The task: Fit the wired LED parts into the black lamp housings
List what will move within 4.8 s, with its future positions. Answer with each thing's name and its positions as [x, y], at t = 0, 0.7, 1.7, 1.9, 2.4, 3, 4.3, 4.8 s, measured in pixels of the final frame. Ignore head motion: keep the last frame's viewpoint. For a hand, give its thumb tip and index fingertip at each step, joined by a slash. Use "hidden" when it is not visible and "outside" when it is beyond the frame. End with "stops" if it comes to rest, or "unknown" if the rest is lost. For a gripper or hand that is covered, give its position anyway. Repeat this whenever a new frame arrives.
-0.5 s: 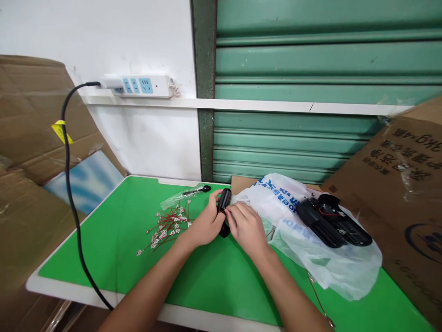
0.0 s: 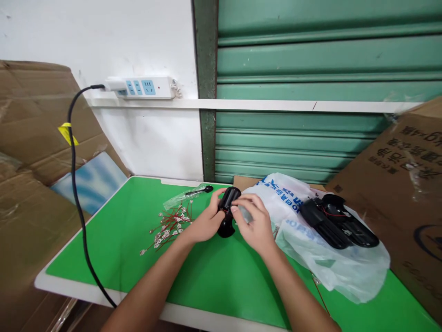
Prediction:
black lamp housing: [227, 211] [229, 217] [210, 198] [187, 182] [191, 186] [208, 202] [219, 216] [218, 215]
LED part with red and black wires: [229, 208] hidden [221, 206] [191, 185] [198, 186] [218, 213] [229, 229] [228, 226]
left hand: [225, 211]/[227, 191] [228, 212]/[234, 197] [209, 193]/[213, 183] [188, 178]/[187, 171] [190, 181]/[190, 173] [206, 197]/[215, 190] [221, 205]/[229, 204] [220, 203]/[226, 203]
right hand: [233, 208]/[232, 203] [232, 216]/[232, 191] [239, 206]/[244, 188] [224, 217]/[221, 212] [204, 230]/[201, 233] [238, 202]/[232, 199] [227, 209]/[225, 208] [227, 210]/[223, 209]

